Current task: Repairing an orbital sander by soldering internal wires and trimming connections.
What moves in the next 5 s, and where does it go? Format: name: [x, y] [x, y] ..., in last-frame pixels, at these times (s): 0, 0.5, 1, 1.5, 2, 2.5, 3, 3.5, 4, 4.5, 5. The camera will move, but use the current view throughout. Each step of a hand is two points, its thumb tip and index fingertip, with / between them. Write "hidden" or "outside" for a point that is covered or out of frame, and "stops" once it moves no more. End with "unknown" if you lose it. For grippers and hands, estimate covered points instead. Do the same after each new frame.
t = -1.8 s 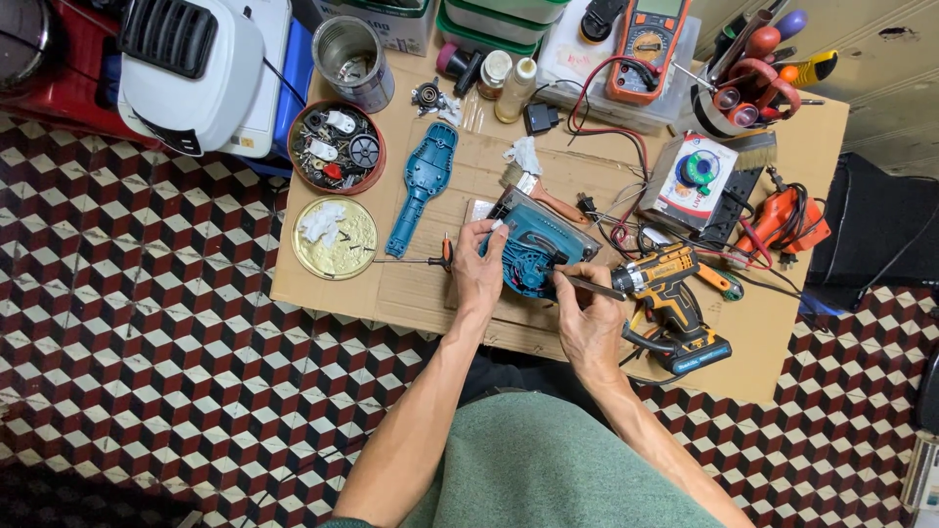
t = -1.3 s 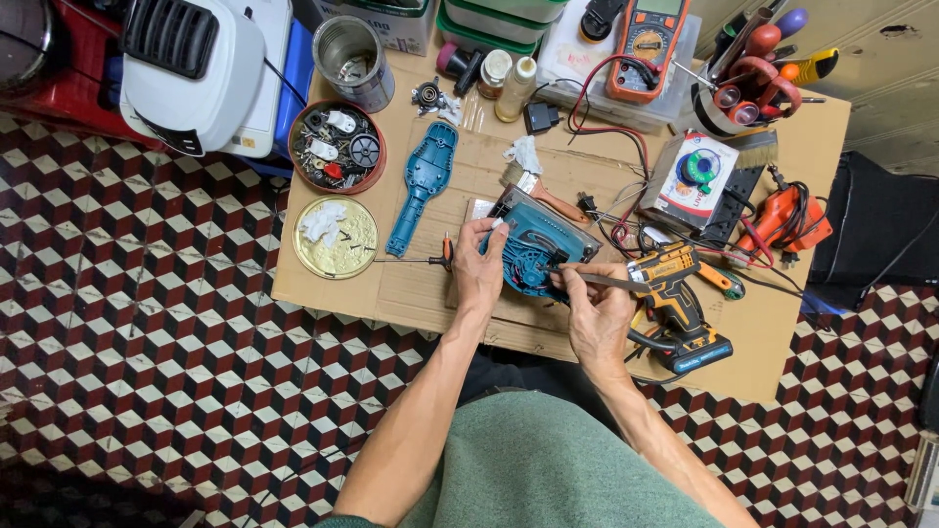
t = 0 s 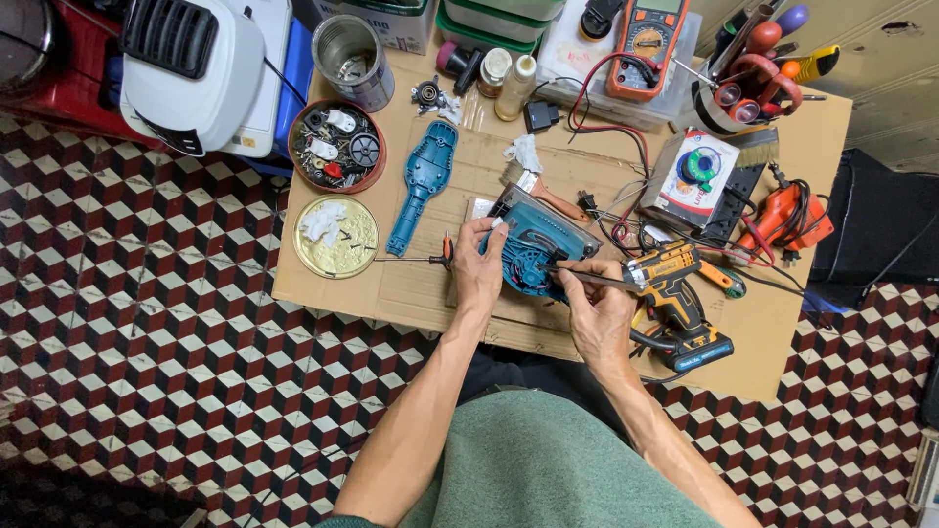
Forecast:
teal orbital sander with open housing: [537, 252] [537, 254] [537, 255] [538, 256] [538, 255] [548, 264] [560, 257] [551, 241] [556, 230] stops
long metal tweezers: [600, 277] [601, 274] [605, 275] [608, 275] [615, 273] [757, 243] [830, 282] [776, 304] [714, 322] [591, 320] [574, 279]
left hand: [503, 226]/[494, 222] [503, 226]/[494, 222] [503, 227]/[494, 223] [502, 226]/[494, 224] [501, 227]/[493, 223] [501, 229]/[492, 224] [514, 213]/[505, 210] [507, 196]/[498, 191] [486, 279]/[483, 262] [557, 288]/[576, 282] [584, 250]/[578, 241]
right hand: [565, 275]/[575, 268] [570, 271]/[576, 267] [575, 268]/[581, 266] [579, 267]/[587, 265] [580, 273]/[592, 260] [754, 246]/[770, 231] [807, 274]/[824, 271] [748, 301]/[771, 291] [701, 314]/[707, 302] [580, 306]/[596, 279] [707, 326]/[718, 304]

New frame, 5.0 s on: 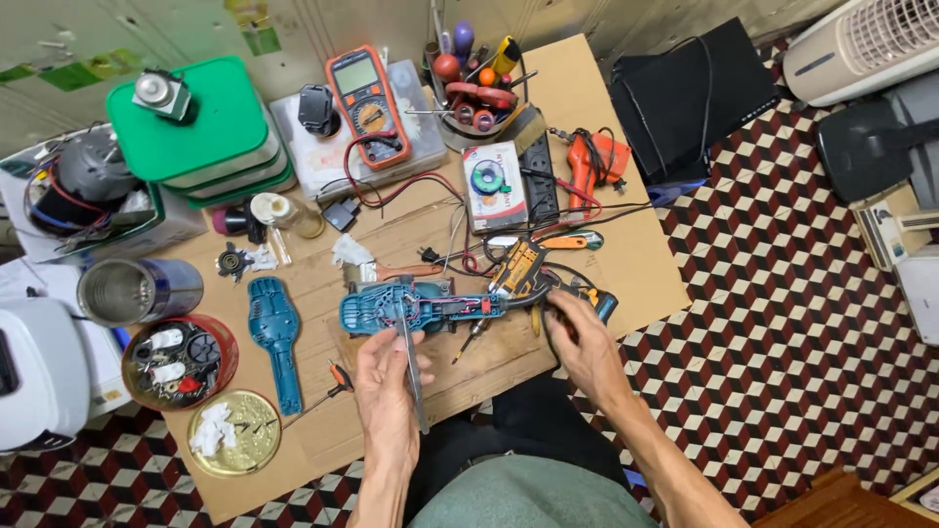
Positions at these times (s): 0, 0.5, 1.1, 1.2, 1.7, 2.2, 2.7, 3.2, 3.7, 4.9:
long metal tweezers: [412, 370] [472, 327] [489, 287] [496, 286] [513, 274] [526, 263] [531, 254] [522, 308] [517, 278] [520, 280]
red-handled long-nose pliers: hidden hidden hidden hidden [591, 279] [617, 278] [764, 199] [618, 262] [579, 263] [578, 267]
orange and black cordless drill: [537, 279] [537, 279] [558, 290] [559, 294] [565, 309] stops
left hand: [401, 343]/[399, 333] [465, 301]/[468, 294] [492, 290]/[490, 281] [501, 290]/[496, 278] [523, 285]/[515, 263] [529, 269]/[522, 250] [532, 262]/[525, 239] [516, 264]/[517, 237] [520, 267]/[520, 247] [522, 271]/[523, 252]
right hand: [551, 324]/[550, 298] [593, 276]/[592, 271] [559, 276]/[557, 265] [556, 276]/[555, 264] [590, 260]/[590, 253] [639, 266]/[639, 275] [742, 200]/[705, 181] [607, 288]/[588, 290] [581, 283]/[569, 254] [582, 287]/[564, 258]

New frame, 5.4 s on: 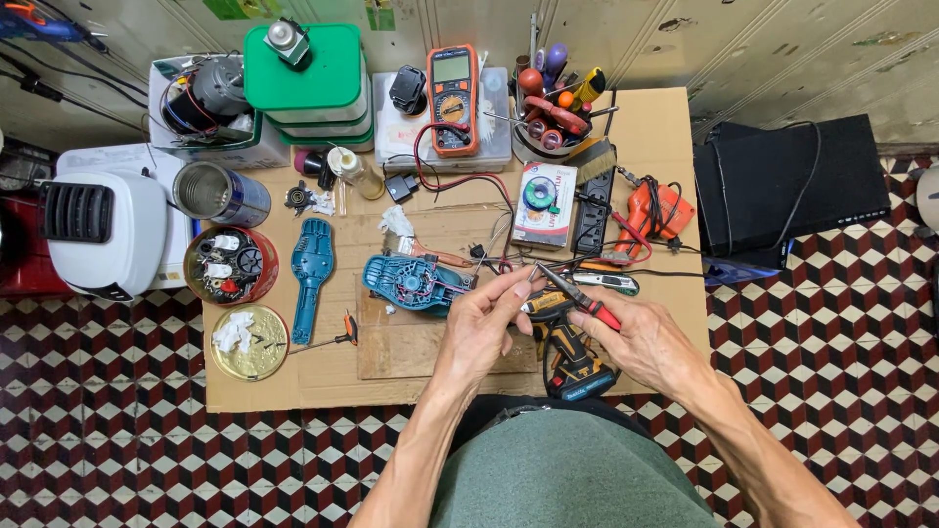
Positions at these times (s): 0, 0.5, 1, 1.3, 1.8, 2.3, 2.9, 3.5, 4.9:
red-handled long-nose pliers: [581, 299] [583, 301] [582, 303] [582, 302] [611, 290] [603, 296] [582, 309] [573, 308] [582, 315]
left hand: [524, 288]/[534, 269] [526, 293]/[538, 275] [525, 293]/[537, 275] [525, 293]/[537, 274] [537, 300]/[527, 271] [536, 296]/[527, 272] [524, 292]/[527, 274] [526, 294]/[531, 281] [526, 302]/[536, 289]
right hand: [577, 321]/[574, 299] [577, 323]/[571, 300] [576, 326]/[569, 303] [576, 325]/[572, 303] [598, 308]/[595, 294] [591, 314]/[587, 309] [574, 328]/[574, 303] [570, 329]/[567, 303] [575, 336]/[572, 312]

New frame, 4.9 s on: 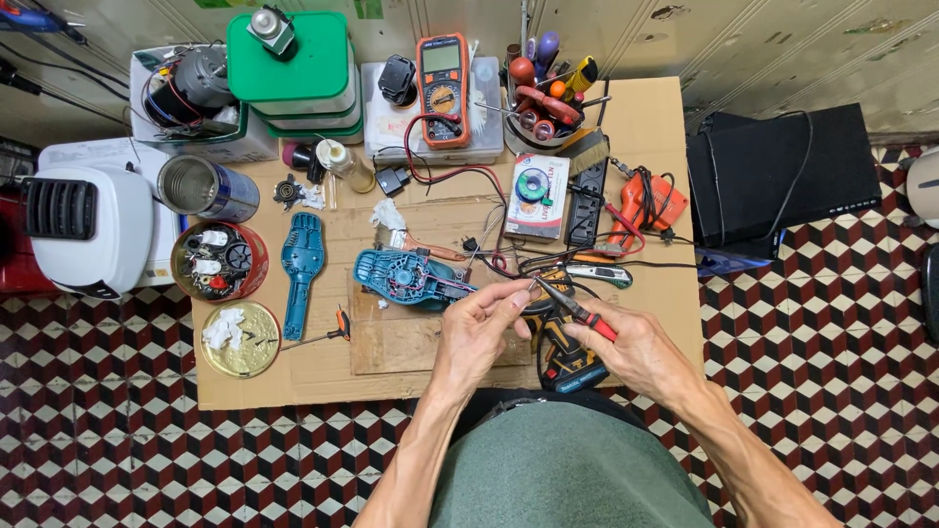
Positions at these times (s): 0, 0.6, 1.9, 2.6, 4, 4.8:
long metal tweezers: [519, 298] [519, 298] [506, 293] [503, 302] [517, 345] [478, 334]
red-handled long-nose pliers: [578, 311] [578, 311] [592, 302] [591, 303] [564, 339] [564, 339]
left hand: [521, 299]/[532, 285] [520, 298]/[530, 285] [520, 294]/[509, 273] [513, 295]/[508, 280] [412, 354]/[418, 346] [347, 289]/[344, 291]
right hand: [571, 332]/[568, 308] [570, 332]/[564, 312] [583, 324]/[583, 314] [583, 323]/[582, 310] [490, 346]/[485, 334] [468, 334]/[479, 323]

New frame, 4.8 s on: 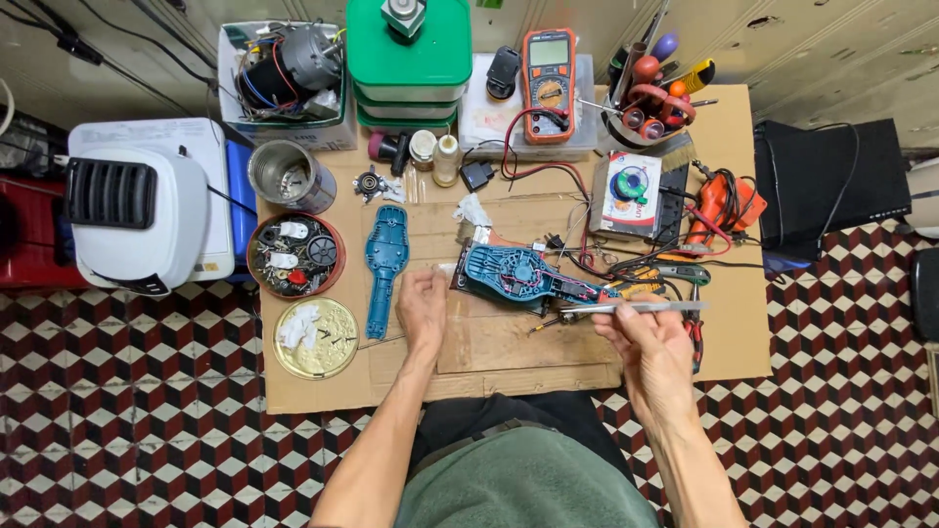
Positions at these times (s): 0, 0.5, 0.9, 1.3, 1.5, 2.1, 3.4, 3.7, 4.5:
teal orbital sander with open housing: [519, 276] [522, 279] [523, 297] [518, 302] stops
long metal tweezers: [634, 308] [635, 286] [622, 303] [589, 318] [577, 314] [555, 314] [546, 328] [544, 332] [557, 328]
left hand: [440, 273]/[433, 275] [479, 224]/[466, 228] [483, 248]/[474, 249] [483, 260]/[474, 262] [485, 260]/[475, 264] [487, 262]/[478, 265] stops
right hand: [627, 308]/[630, 298] [621, 280]/[616, 278] [595, 307]/[601, 296] [557, 324]/[564, 310] [549, 322]/[551, 310] [537, 325]/[539, 307] [531, 337]/[530, 319] [529, 340]/[527, 323] [536, 329]/[539, 316]

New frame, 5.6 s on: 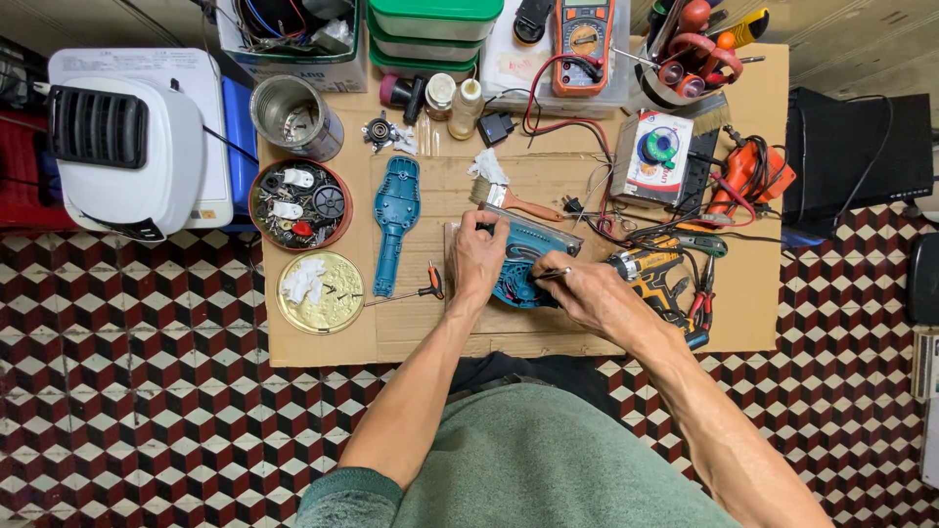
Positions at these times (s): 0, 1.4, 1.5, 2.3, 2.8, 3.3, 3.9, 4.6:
teal orbital sander with open housing: [524, 265] [531, 265] [531, 264] [544, 241] [527, 236] stops
long metal tweezers: [552, 274] [614, 255] [629, 250] [670, 253] [627, 251] [576, 249] [501, 278] [571, 247]
left hand: [506, 220]/[493, 223] [508, 216]/[495, 221] [507, 214]/[495, 218] [502, 194]/[490, 194] [514, 272]/[504, 241] [476, 275]/[472, 253] [467, 257]/[474, 265] [364, 290]/[336, 281]
right hand: [543, 286]/[541, 272] [588, 255]/[597, 247] [601, 246]/[608, 241] [649, 247]/[657, 238] [589, 255]/[600, 243] [540, 257]/[551, 242] [484, 285]/[491, 259] [542, 263]/[545, 260]

